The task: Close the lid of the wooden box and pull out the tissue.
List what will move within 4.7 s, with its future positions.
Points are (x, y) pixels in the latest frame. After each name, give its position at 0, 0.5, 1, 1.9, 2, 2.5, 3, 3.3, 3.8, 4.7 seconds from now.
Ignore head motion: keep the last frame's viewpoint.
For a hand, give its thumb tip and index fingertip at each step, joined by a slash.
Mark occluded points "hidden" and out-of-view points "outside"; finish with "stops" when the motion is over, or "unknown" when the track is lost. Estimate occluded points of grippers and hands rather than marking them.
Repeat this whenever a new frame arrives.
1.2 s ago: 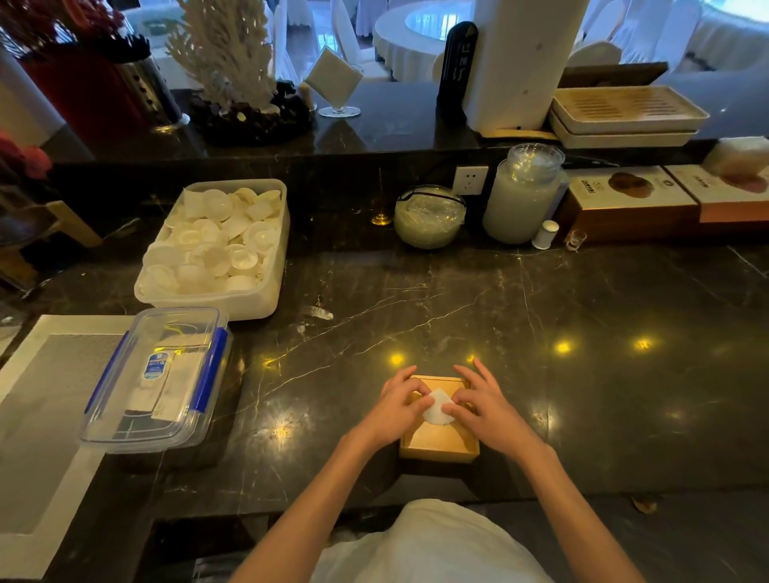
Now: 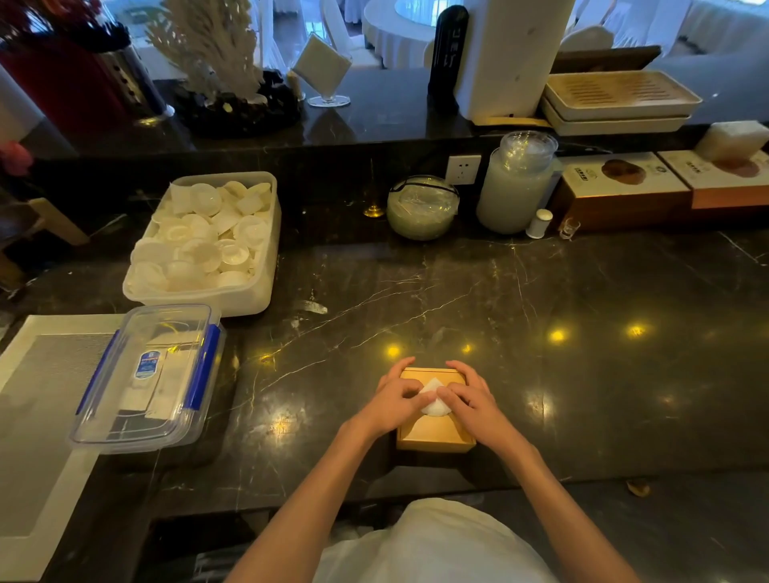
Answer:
square wooden tissue box: (435, 411) (436, 411) (436, 410) (436, 411) (435, 412) (436, 412) (435, 412) (436, 411) (431, 400) (367, 270)
white tissue: (435, 398) (436, 399) (436, 398) (435, 399) (435, 398) (435, 398) (435, 398) (435, 400) (431, 392) (367, 266)
left hand: (435, 393)/(429, 411) (438, 388)/(431, 412) (431, 388)/(428, 405) (425, 388)/(425, 397) (424, 389)/(423, 397) (424, 388)/(419, 397) (424, 387)/(416, 398) (417, 378)/(423, 380) (404, 390)/(394, 367) (340, 255)/(342, 255)
right hand: (439, 390)/(435, 409) (441, 388)/(433, 404) (443, 394)/(440, 403) (444, 390)/(439, 404) (444, 388)/(440, 403) (445, 385)/(438, 399) (445, 386)/(440, 401) (463, 370)/(447, 360) (458, 396)/(463, 371) (391, 253)/(391, 251)

